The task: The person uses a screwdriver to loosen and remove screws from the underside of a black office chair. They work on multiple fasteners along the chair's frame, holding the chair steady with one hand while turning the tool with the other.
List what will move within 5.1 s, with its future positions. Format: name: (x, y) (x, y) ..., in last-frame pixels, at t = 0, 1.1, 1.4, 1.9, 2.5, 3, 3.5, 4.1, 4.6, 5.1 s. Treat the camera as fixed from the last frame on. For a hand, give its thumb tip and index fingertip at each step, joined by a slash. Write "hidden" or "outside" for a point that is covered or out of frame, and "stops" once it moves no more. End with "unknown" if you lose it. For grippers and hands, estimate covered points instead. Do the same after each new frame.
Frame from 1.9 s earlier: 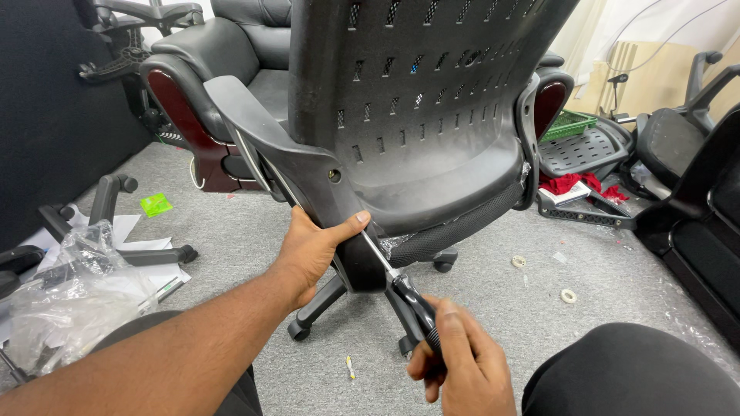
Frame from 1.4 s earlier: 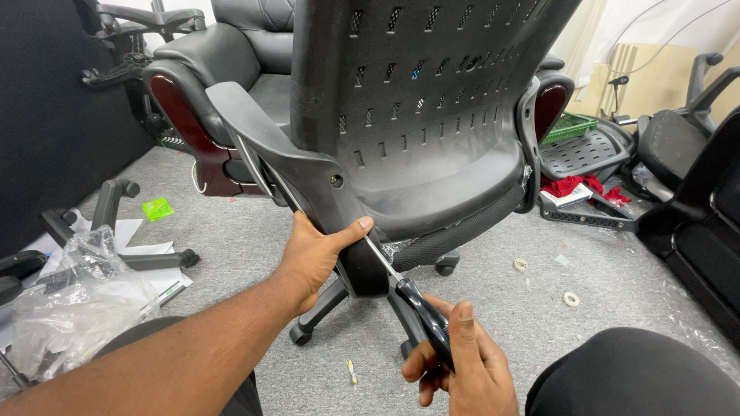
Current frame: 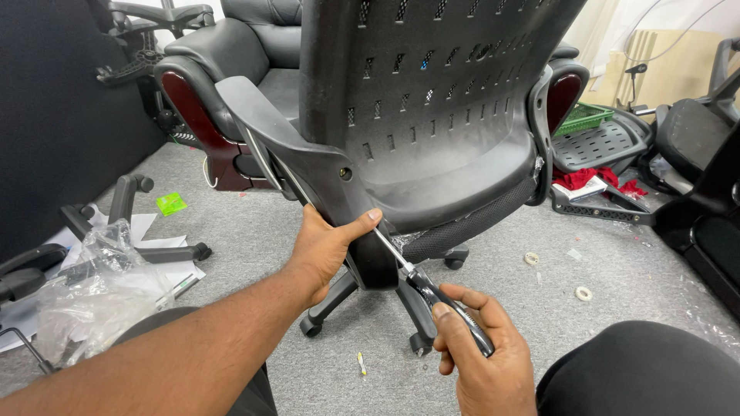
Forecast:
right hand: (445, 308)/(442, 293) (442, 304)/(446, 299) (480, 296)/(444, 288) (437, 298)/(448, 283) (444, 292)/(448, 290) (439, 305)/(449, 287) (439, 304)/(442, 295) (457, 291)/(444, 286) (446, 302)/(443, 297) (448, 305)/(450, 292)

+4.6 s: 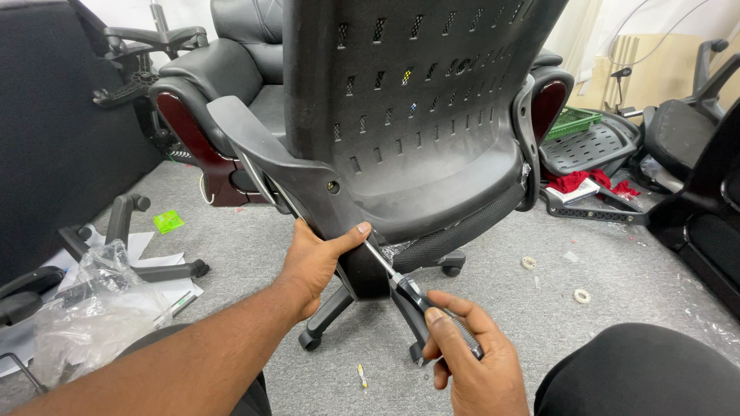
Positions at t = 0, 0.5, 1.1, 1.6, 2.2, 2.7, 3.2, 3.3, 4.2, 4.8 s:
right hand: (437, 311)/(435, 306) (439, 314)/(442, 301) (436, 304)/(439, 298) (437, 308)/(433, 303) (444, 312)/(439, 300) (445, 310)/(427, 303) (463, 309)/(427, 310) (446, 310)/(429, 300) (423, 309)/(428, 305) (441, 312)/(433, 308)

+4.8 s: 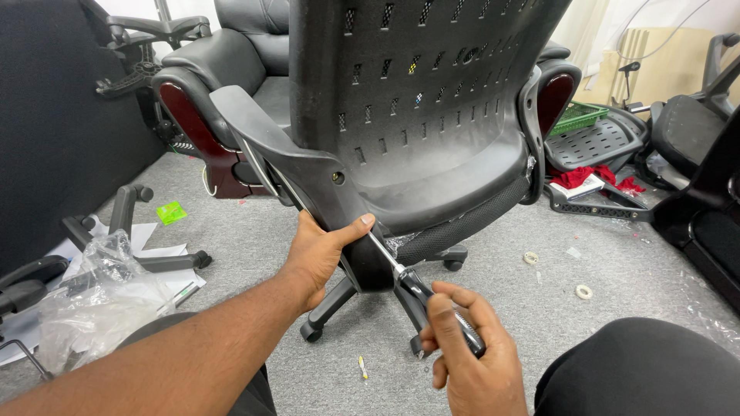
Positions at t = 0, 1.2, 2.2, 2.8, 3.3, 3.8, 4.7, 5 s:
left hand: (372, 221)/(335, 214) (372, 223)/(333, 213) (369, 216)/(333, 212) (351, 201)/(338, 211) (375, 221)/(333, 210) stops
right hand: (446, 303)/(438, 300) (461, 299)/(431, 298) (456, 300)/(428, 303) (475, 288)/(437, 296) (469, 290)/(431, 294) (449, 302)/(432, 305) (451, 305)/(428, 293) (415, 318)/(434, 285)

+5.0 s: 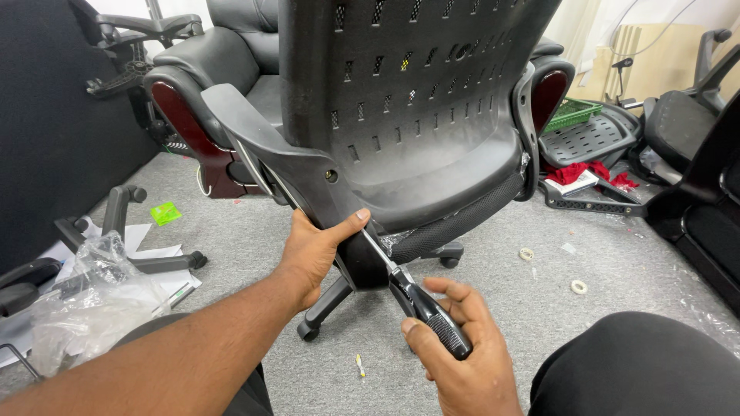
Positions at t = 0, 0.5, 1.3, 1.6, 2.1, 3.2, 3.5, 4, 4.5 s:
left hand: (366, 217)/(329, 213) (366, 216)/(328, 211) (366, 218)/(326, 211) (337, 193)/(328, 208) (365, 219)/(328, 211) stops
right hand: (408, 316)/(428, 283) (418, 304)/(432, 288) (438, 295)/(431, 295) (430, 308)/(448, 291) (427, 299)/(447, 278) (417, 308)/(430, 294) (435, 298)/(438, 285) (454, 290)/(445, 286) (453, 296)/(438, 291)

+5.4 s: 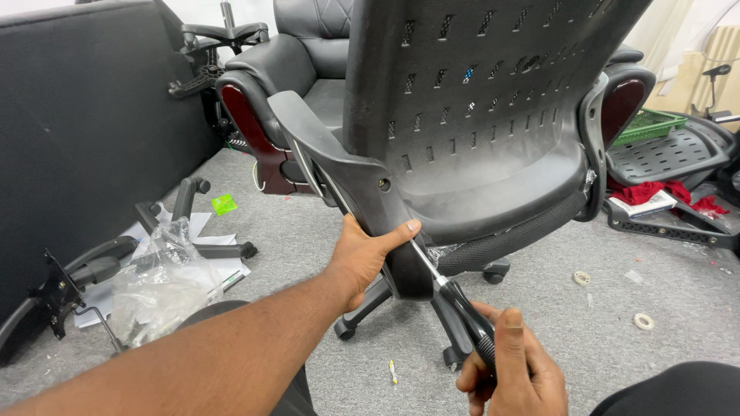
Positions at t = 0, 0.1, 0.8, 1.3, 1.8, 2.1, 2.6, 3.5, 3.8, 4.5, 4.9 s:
right hand: (509, 311)/(470, 318) (497, 318)/(480, 316) (482, 316)/(497, 302) (483, 317)/(497, 299) (478, 327)/(496, 309) (515, 307)/(477, 311) (493, 310)/(482, 310) (477, 316)/(488, 298) (493, 311)/(485, 303) (482, 325)/(496, 310) (503, 308)/(487, 306)

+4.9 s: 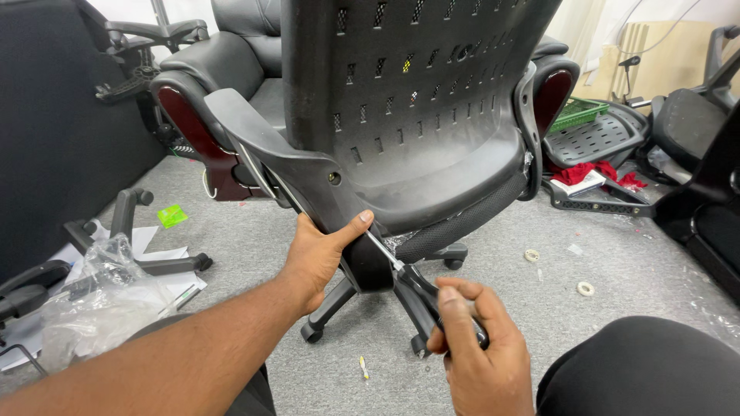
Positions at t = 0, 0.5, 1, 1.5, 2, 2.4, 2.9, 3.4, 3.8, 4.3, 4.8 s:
left hand: (369, 218)/(332, 218) (369, 219)/(335, 219) (368, 218)/(333, 218) (369, 217)/(334, 216) (367, 219)/(335, 218) (369, 219)/(336, 218) (368, 219)/(334, 219) (370, 219)/(335, 218) (368, 220)/(334, 216) (364, 215)/(334, 217) (349, 205)/(335, 217)
right hand: (448, 290)/(436, 290) (452, 301)/(444, 293) (455, 295)/(443, 289) (452, 294)/(432, 293) (459, 292)/(428, 293) (459, 291)/(426, 295) (447, 296)/(431, 286) (439, 300)/(430, 290) (430, 302)/(438, 284) stops

